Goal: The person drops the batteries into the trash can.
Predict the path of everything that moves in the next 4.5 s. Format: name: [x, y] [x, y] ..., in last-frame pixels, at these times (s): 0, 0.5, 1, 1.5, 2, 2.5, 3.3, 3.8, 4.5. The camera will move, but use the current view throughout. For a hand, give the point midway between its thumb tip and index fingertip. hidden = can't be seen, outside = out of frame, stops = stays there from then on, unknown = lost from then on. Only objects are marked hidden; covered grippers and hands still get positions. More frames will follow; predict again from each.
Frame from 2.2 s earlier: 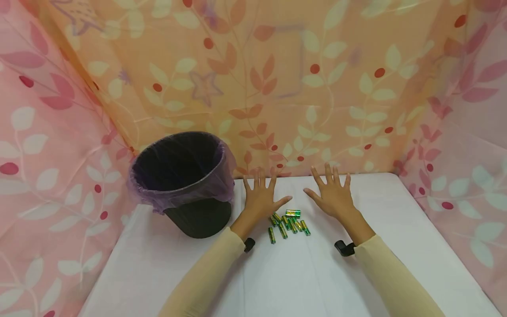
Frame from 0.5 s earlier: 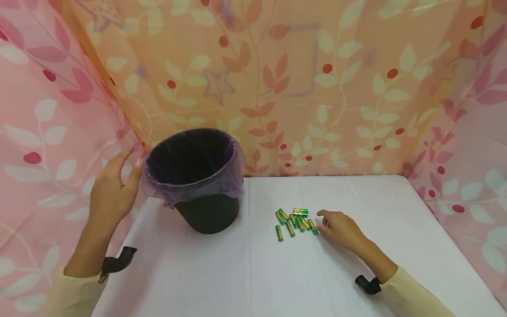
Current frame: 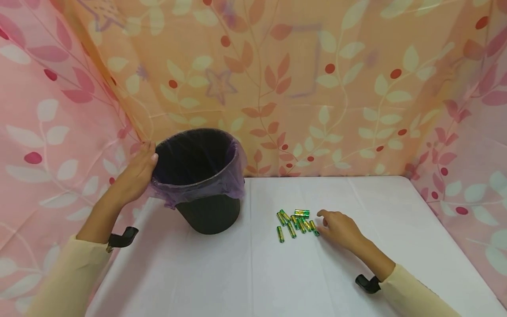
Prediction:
green and gold battery: [314, 228] [314, 228] [315, 227] [316, 227] [316, 227] [314, 219] [300, 203] [287, 187] [260, 168]
left hand: [152, 150] [164, 150] [165, 152] [166, 153] [171, 151] unknown
right hand: [317, 225] [316, 225] [317, 230] [320, 234] [320, 232] [319, 224] [304, 204] [291, 188] [266, 167]

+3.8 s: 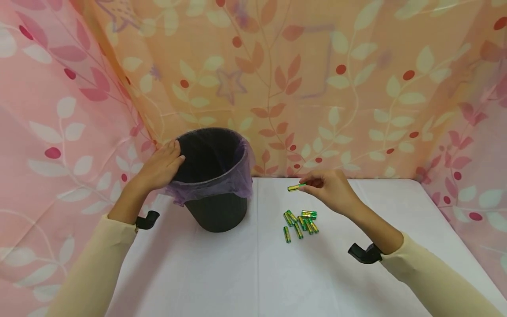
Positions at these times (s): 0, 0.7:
green and gold battery: [295, 188] [268, 167]
right hand: [299, 188] [275, 166]

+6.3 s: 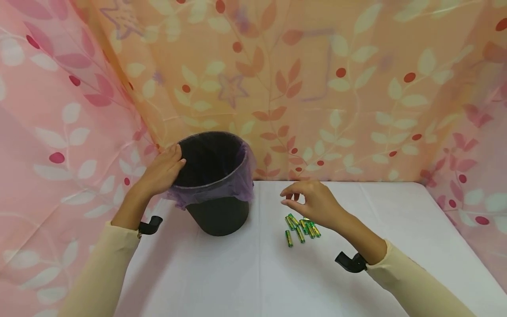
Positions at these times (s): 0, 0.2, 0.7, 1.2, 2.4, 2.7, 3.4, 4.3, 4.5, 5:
green and gold battery: [316, 231] [316, 231] [316, 231] [316, 231] [316, 231] [316, 231] [314, 228] [311, 221] [308, 217] [300, 211]
right hand: [282, 202] [288, 202] [296, 211] [307, 221] [316, 231] [317, 231] [317, 236] [316, 226] [313, 223] [306, 216]

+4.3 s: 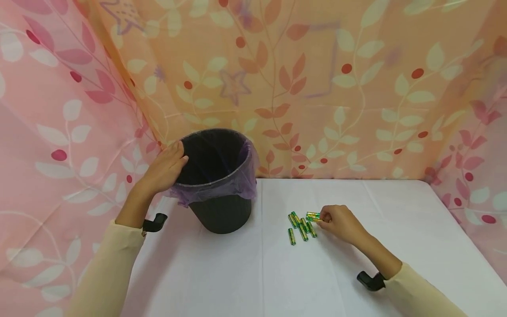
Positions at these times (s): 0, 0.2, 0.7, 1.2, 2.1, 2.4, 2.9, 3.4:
green and gold battery: [315, 220] [313, 216] [305, 210] [295, 201] [274, 186] [267, 185] [257, 179] [239, 169]
right hand: [320, 225] [317, 221] [309, 215] [300, 205] [279, 189] [271, 186] [258, 179] [241, 167]

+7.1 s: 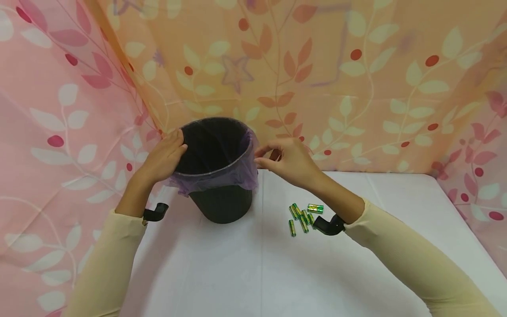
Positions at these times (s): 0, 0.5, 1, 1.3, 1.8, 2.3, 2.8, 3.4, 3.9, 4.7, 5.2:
right hand: [254, 162] [276, 178] [287, 195] [294, 202] [301, 212] [307, 220] [311, 223] [314, 227] [314, 228] [318, 228] [317, 218]

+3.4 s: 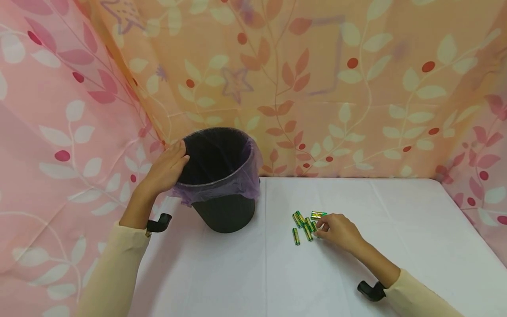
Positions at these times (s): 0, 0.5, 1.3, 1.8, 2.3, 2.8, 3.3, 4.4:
green and gold battery: [315, 229] [314, 228] [316, 229] [316, 220] [310, 214] [300, 206] [290, 200] [272, 172]
right hand: [317, 234] [317, 235] [321, 235] [320, 225] [314, 216] [304, 208] [296, 199] [279, 168]

